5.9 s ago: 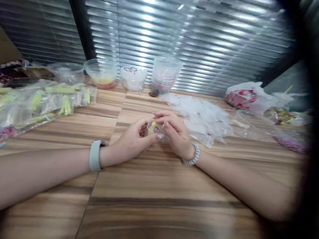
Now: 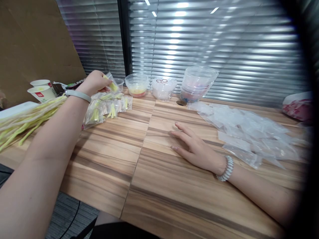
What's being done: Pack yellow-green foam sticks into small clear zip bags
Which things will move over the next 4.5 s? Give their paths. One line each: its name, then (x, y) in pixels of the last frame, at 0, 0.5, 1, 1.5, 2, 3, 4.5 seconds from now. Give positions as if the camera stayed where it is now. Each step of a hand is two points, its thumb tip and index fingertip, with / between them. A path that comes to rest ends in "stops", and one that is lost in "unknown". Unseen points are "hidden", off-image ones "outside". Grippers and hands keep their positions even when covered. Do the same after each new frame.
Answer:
small clear zip bag: hidden hidden hidden hidden hidden (199, 146) (200, 160)
left hand: (116, 82)/(108, 86) (119, 95)/(106, 90) (134, 83)/(125, 78) (178, 170)/(197, 156) (180, 160)/(188, 145) (189, 130)/(207, 142) (198, 150)/(200, 172)

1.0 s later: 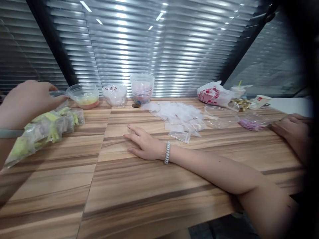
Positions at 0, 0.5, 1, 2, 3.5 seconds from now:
small clear zip bag: hidden hidden hidden (146, 143) (149, 155)
left hand: (76, 97)/(63, 92) (138, 171)/(150, 152) (139, 161)/(144, 144) (137, 131)/(154, 137) (145, 147)/(152, 165)
right hand: (131, 150)/(126, 137) (165, 132)/(167, 123) (174, 134)/(172, 125) (150, 143)/(146, 141) (151, 159)/(155, 149)

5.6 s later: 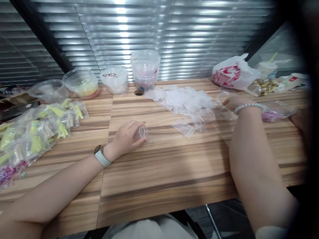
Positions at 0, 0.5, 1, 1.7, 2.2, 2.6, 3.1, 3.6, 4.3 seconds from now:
small clear zip bag: (142, 133) (141, 133) (140, 131) (138, 127) (140, 127) (140, 127) (140, 126) (139, 129) (135, 122)
bunch of beige sticks: hidden hidden hidden (146, 119) (147, 117) (146, 117) (141, 122) (141, 127) (135, 123)
left hand: (146, 138)/(145, 124) (146, 138)/(145, 123) (147, 138)/(144, 120) (145, 134)/(140, 116) (145, 134)/(141, 117) (146, 135)/(141, 119) (145, 134)/(140, 117) (146, 137)/(142, 119) (138, 127)/(134, 112)

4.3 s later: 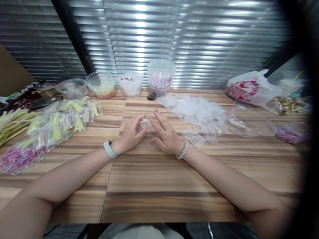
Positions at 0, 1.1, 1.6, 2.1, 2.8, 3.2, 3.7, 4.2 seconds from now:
small clear zip bag: hidden hidden hidden hidden (163, 100) (164, 101) (157, 105) (155, 141)
right hand: (152, 138)/(150, 120) (149, 141)/(145, 128) (155, 130)/(150, 122) (170, 114)/(171, 109) (164, 110)/(167, 101) (168, 106)/(168, 104) (160, 105)/(164, 97) (156, 139)/(155, 122)

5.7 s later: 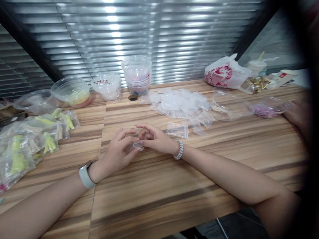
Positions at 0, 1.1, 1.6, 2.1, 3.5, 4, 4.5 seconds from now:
small clear zip bag: (138, 142) (136, 144) (136, 144) (137, 145) (131, 133) (134, 136) (133, 136)
bunch of beige sticks: (218, 109) hidden hidden hidden (139, 131) (137, 132) (139, 134)
left hand: (139, 148)/(140, 141) (138, 147)/(140, 136) (138, 148)/(139, 136) (139, 149)/(141, 137) (134, 138)/(130, 125) (135, 141)/(133, 128) (136, 142)/(134, 128)

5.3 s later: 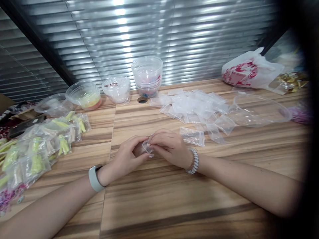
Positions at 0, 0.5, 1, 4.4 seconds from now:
small clear zip bag: (146, 148) (146, 146) (144, 140) hidden
left hand: (151, 154)/(150, 138) (150, 153)/(150, 138) (147, 147)/(143, 133) unknown
right hand: (153, 146)/(150, 146) (155, 148)/(147, 146) (151, 145)/(148, 128) (146, 151)/(141, 141)

